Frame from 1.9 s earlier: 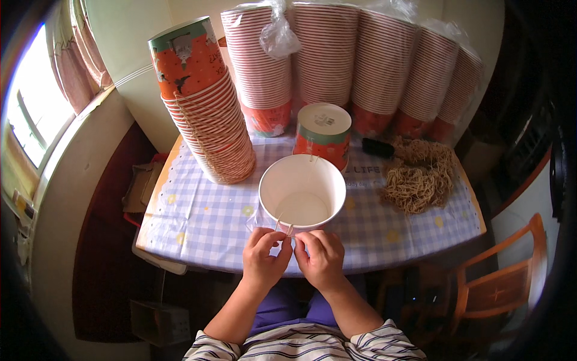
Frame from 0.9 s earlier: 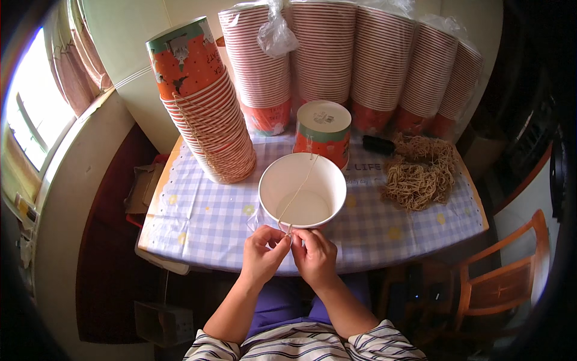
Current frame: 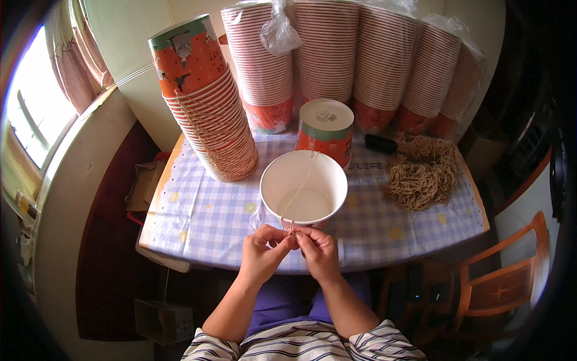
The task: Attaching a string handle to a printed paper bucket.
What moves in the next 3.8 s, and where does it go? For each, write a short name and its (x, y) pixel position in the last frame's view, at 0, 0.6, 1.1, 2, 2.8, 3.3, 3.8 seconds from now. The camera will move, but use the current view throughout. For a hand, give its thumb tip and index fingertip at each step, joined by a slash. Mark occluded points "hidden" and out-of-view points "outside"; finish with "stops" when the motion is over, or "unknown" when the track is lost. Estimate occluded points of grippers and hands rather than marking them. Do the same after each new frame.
right hand: (297, 233)/(291, 230) (296, 231)/(291, 229) (299, 228)/(293, 227) (300, 229)/(293, 227) (297, 229)/(294, 231) (300, 222)/(291, 224) (298, 223)/(291, 225)

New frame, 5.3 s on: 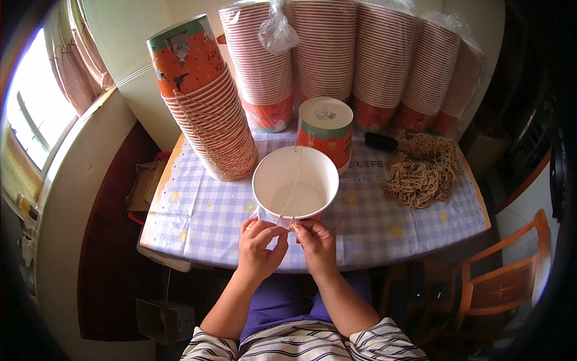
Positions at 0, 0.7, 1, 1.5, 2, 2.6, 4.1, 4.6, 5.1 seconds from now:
left hand: (283, 235)/(284, 231) (294, 231)/(289, 223) (289, 229)/(287, 224) (284, 230)/(284, 227) (284, 233)/(285, 230) stops

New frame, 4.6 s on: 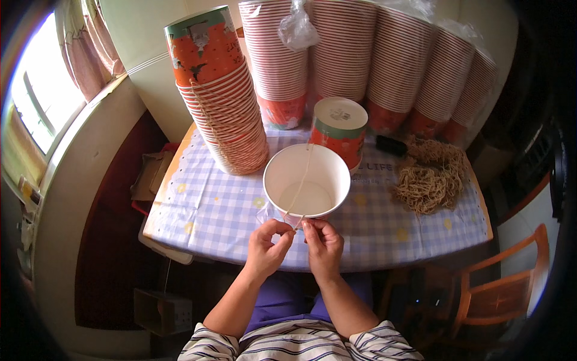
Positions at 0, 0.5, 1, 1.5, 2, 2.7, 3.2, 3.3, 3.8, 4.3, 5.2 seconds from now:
left hand: (290, 233)/(290, 232) (292, 234)/(292, 232) (290, 230)/(296, 230) (296, 232)/(297, 231) (294, 231)/(294, 232) (294, 239)/(294, 233) (296, 242)/(299, 238) (296, 244)/(300, 240) (298, 245)/(301, 241) (304, 245)/(303, 244) (306, 247)/(304, 245)
right hand: (306, 223)/(303, 222) (302, 225)/(302, 222) (305, 224)/(303, 221) (304, 224)/(303, 224) (306, 223)/(302, 223) (308, 226)/(305, 225) (306, 225)/(304, 225) (306, 223)/(304, 223) (310, 216)/(307, 219) stops

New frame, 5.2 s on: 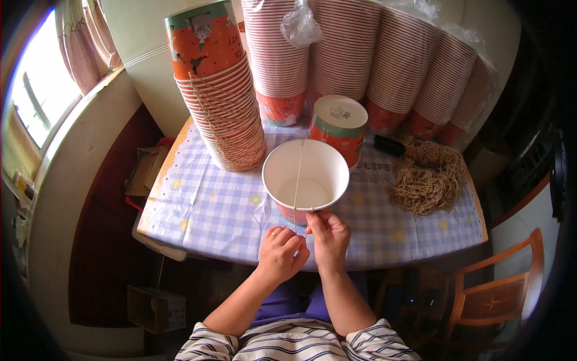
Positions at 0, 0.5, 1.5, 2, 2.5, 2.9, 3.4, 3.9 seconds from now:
orange printed paper bucket: (306, 180) (305, 181) (296, 176) (296, 168) (298, 160) (293, 159) (296, 164) (289, 181)
tan string handle: (295, 208) (294, 209) (270, 203) (257, 195) (274, 174) (262, 211) (278, 157) hidden
left hand: (303, 246)/(301, 244) (298, 247)/(302, 235) (258, 183)/(260, 167) (257, 163)/(259, 154) (277, 189)/(271, 172) (320, 238)/(324, 222) (283, 136)/(278, 147) (291, 161)/(283, 163)
right hand: (310, 211)/(308, 218) (315, 218)/(314, 222) (335, 174)/(326, 183) (338, 182)/(328, 180) (339, 185)/(337, 179) (329, 188)/(334, 183) (321, 195)/(324, 189) (307, 214)/(304, 212)

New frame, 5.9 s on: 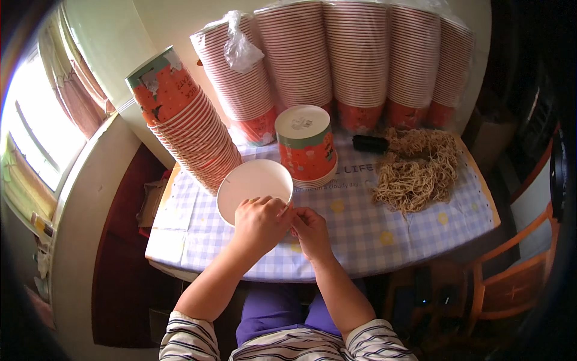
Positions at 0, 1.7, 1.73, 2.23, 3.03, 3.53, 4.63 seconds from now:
orange printed paper bucket: (256, 197) (261, 197) (263, 197) (292, 200) (283, 193) stops
left hand: (291, 210)/(282, 211) (231, 206)/(232, 202) (233, 208)/(234, 203) (284, 228)/(276, 219) (282, 229)/(283, 227) (283, 229)/(287, 229) (288, 224)/(292, 228)
right hand: (289, 213)/(286, 214) (265, 228)/(261, 221) (274, 226)/(270, 220) (325, 229)/(316, 214) (299, 223)/(294, 217) (293, 225)/(293, 219) (287, 222)/(280, 213)

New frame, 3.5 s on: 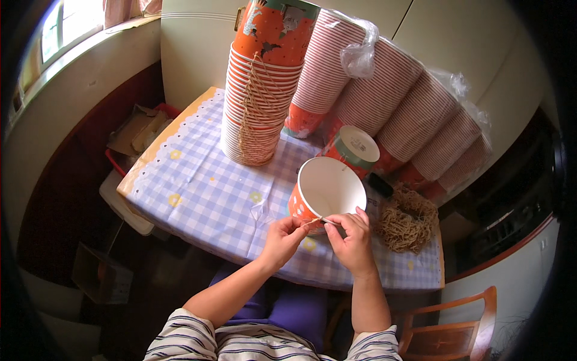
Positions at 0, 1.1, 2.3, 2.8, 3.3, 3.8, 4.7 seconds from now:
left hand: (309, 225)/(309, 226) (312, 222)/(312, 226) (312, 222)/(310, 228) (309, 227)/(311, 227) (304, 217)/(303, 202) (315, 227)/(315, 214) (307, 218)/(314, 213)
right hand: (328, 225)/(330, 221) (319, 221)/(324, 211) (322, 219)/(323, 213) (326, 225)/(333, 210) (334, 228)/(342, 213) (351, 221)/(360, 211) (348, 226)/(344, 221)

